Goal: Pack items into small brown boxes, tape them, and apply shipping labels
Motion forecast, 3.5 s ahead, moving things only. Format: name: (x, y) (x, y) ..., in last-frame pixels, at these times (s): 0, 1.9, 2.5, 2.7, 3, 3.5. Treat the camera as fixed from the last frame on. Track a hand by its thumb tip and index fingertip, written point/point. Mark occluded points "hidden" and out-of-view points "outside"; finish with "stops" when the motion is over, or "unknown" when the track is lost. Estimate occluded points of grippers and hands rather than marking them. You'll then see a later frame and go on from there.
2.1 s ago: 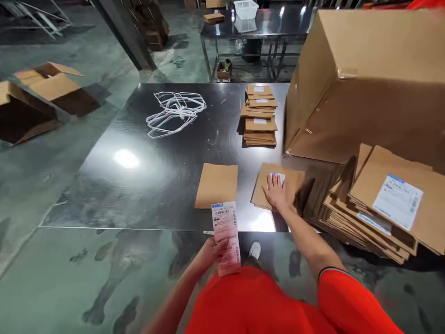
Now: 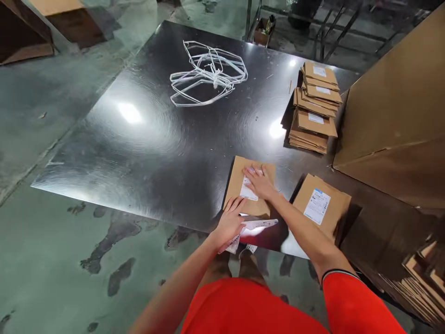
strip of shipping labels: (249, 230) (269, 275) (244, 257) (240, 249) (239, 253) hidden
flat brown cardboard mailer: (250, 186) (323, 209) stops
flat brown cardboard mailer: hidden (269, 211) (244, 193) (245, 197) stops
white shipping label: (251, 185) (323, 207) stops
white shipping label: hidden (286, 257) (249, 253) (243, 250) (242, 250) (254, 194)
left hand: (245, 225)/(244, 222) (277, 276)/(271, 258) (249, 249)/(247, 241) (242, 244)/(241, 242) (242, 240)/(239, 244) unknown
right hand: (248, 182)/(245, 170) (282, 243)/(276, 228) (260, 213)/(264, 201) (250, 227)/(248, 219) (248, 234)/(249, 236) (259, 184)/(266, 182)

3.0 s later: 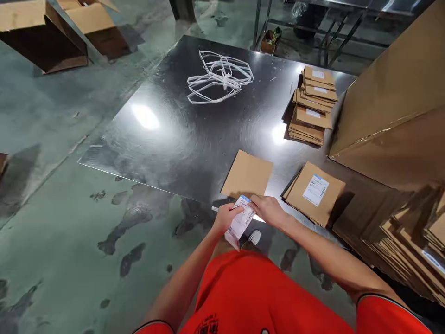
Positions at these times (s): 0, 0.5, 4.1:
strip of shipping labels: (240, 220) hidden (271, 228)
white shipping label: (242, 214) (254, 173) (331, 199)
right hand: (248, 204)/(249, 207) (259, 166)/(265, 165) (277, 227)/(277, 227)

